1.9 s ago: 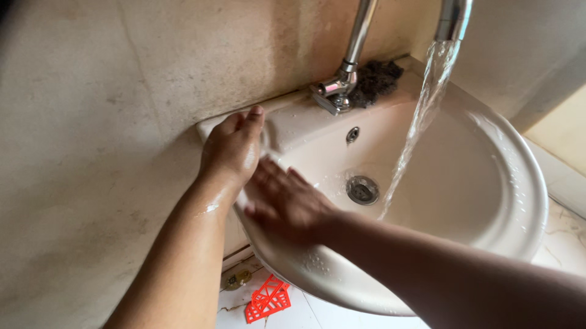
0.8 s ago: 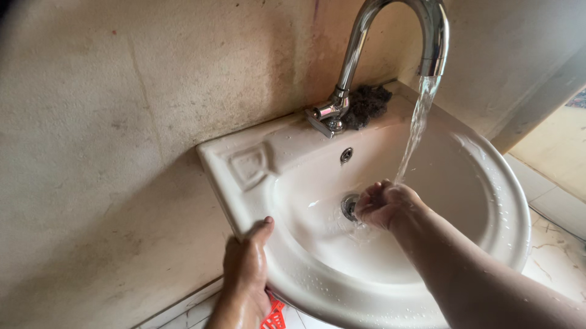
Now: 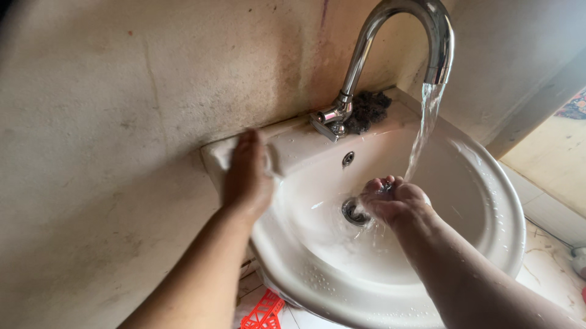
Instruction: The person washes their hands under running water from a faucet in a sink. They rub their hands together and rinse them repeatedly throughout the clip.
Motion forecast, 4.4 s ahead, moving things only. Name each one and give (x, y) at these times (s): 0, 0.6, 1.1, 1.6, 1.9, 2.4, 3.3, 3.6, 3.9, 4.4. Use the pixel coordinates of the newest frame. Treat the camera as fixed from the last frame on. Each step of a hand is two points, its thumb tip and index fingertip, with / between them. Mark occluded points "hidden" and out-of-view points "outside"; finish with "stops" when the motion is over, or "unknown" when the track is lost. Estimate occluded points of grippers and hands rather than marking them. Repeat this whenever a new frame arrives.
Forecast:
left hand: (275, 170)/(260, 139) (356, 160)/(367, 142) (393, 123)/(396, 137) (331, 159)/(313, 159) (276, 150)/(248, 142) (227, 169)/(193, 150) (289, 184)/(252, 138) (290, 185)/(281, 145) (280, 204)/(307, 168) (304, 250)/(310, 249)
right hand: (393, 183)/(392, 181) (375, 145)/(364, 144) (393, 175)/(372, 183) (394, 186)/(385, 185) (382, 124)/(362, 115) (407, 186)/(399, 177) (411, 180)/(409, 173) (418, 132)/(413, 129) (421, 183)/(421, 174) (397, 136)/(388, 129)

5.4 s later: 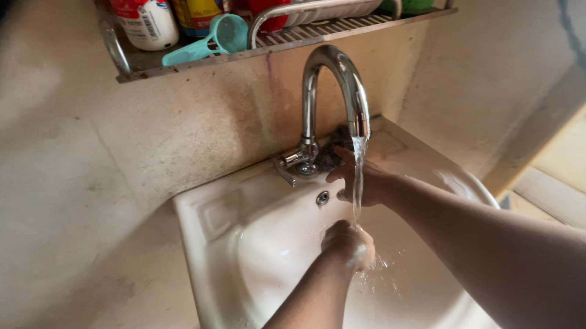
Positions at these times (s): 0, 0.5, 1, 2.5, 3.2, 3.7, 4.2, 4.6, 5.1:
dark steel wool scrubber: (336, 147) (365, 280) (373, 256) hidden (354, 269) stops
left hand: (366, 231)/(364, 235) (334, 275)/(334, 285) (334, 219)/(344, 225) (374, 187)/(373, 192) (372, 182)/(374, 189) (376, 252)/(379, 264) (344, 196)/(357, 204) (332, 177)/(350, 185) (294, 179)/(312, 186)
right hand: (342, 196)/(330, 177) (330, 269)/(321, 266) (335, 216)/(327, 224) (379, 179)/(399, 143) (350, 150)/(356, 124) (342, 233)/(334, 230) (358, 189)/(343, 198) (362, 184)/(343, 185) (365, 128)/(345, 122)

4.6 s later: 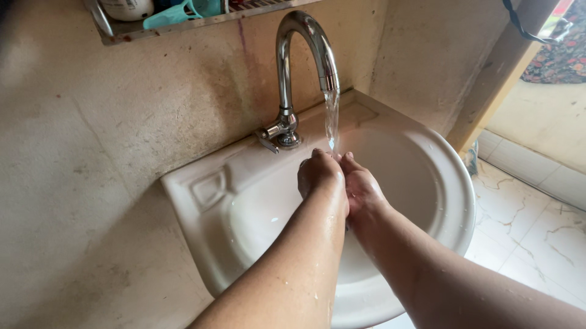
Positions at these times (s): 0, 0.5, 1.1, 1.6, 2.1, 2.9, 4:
left hand: (318, 149)/(335, 155) (282, 153)/(300, 159) (314, 148)/(337, 156) (318, 135)/(340, 146) (317, 139)/(340, 142) (310, 128)/(328, 129) (324, 147)/(337, 154)
right hand: (346, 155)/(328, 156) (345, 101)/(326, 95) (362, 157)/(339, 157) (366, 140)/(347, 140) (362, 137)/(341, 135) (367, 132)/(348, 132) (365, 157)/(344, 153)

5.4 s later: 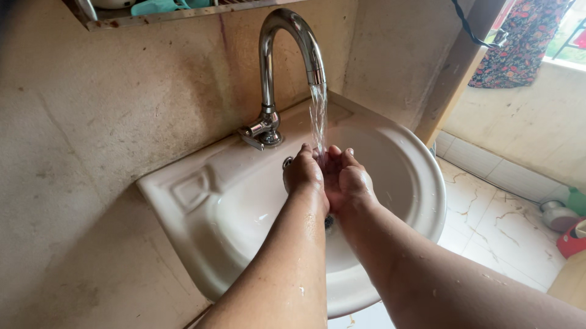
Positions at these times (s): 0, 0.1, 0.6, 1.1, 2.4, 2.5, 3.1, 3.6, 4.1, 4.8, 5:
left hand: (302, 143)/(318, 150) (301, 144)/(320, 153) (306, 161)/(321, 170) (258, 167)/(275, 177) (275, 153)/(297, 156) (271, 158)/(293, 160) (303, 158)/(323, 164) (311, 146)/(330, 154) (236, 166)/(263, 168) (305, 159)/(325, 166) (313, 153)/(333, 161)
right hand: (350, 150)/(333, 152) (351, 149)/(333, 152) (341, 166)/(325, 167) (321, 139)/(308, 142) (337, 142)/(314, 137) (326, 115)/(305, 111) (350, 165)/(335, 170) (352, 152)/(334, 155) (292, 86)/(280, 81) (350, 171)/(337, 172) (354, 163)/(338, 162)

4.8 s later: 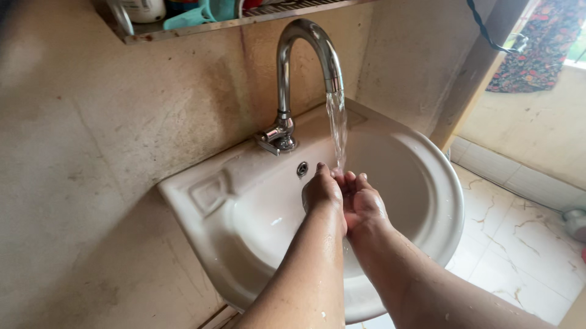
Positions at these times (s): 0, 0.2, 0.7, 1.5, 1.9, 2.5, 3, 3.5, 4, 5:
left hand: (319, 163)/(339, 171) (328, 158)/(347, 166) (327, 176)/(344, 181) (404, 203)/(408, 210) (383, 167)/(377, 169) (353, 139)/(345, 145) (380, 146)/(374, 154) (416, 171)/(409, 178) (456, 134)/(473, 151) (198, 197)/(196, 184)
right hand: (364, 176)/(351, 177) (368, 168)/(352, 168) (369, 160)/(354, 159) (406, 190)/(427, 159) (383, 158)/(399, 128) (343, 138)/(338, 133) (401, 146)/(392, 157) (457, 214)/(412, 231) (347, 243)/(313, 270) (350, 173)/(342, 174)

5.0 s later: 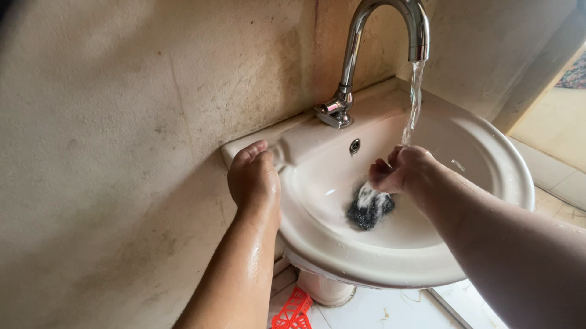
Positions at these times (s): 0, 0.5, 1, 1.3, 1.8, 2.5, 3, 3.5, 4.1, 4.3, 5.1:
left hand: (269, 158)/(264, 147) (287, 190)/(275, 201) (249, 163)/(236, 158) (302, 164)/(299, 137) (391, 129)/(380, 133) (466, 199)/(439, 210) (512, 164)/(488, 174) (482, 141)/(449, 128) (479, 138)/(450, 125) (485, 149)/(452, 133) (458, 265)/(445, 240)
right hand: (401, 154)/(394, 154) (410, 157)/(400, 149) (400, 141)/(391, 140) (390, 140)/(379, 141) (377, 116)/(366, 137) (449, 210)/(454, 193) (503, 169)/(500, 169) (491, 151)/(454, 150) (485, 141)/(451, 141) (489, 162)/(459, 154) (406, 242)/(370, 230)

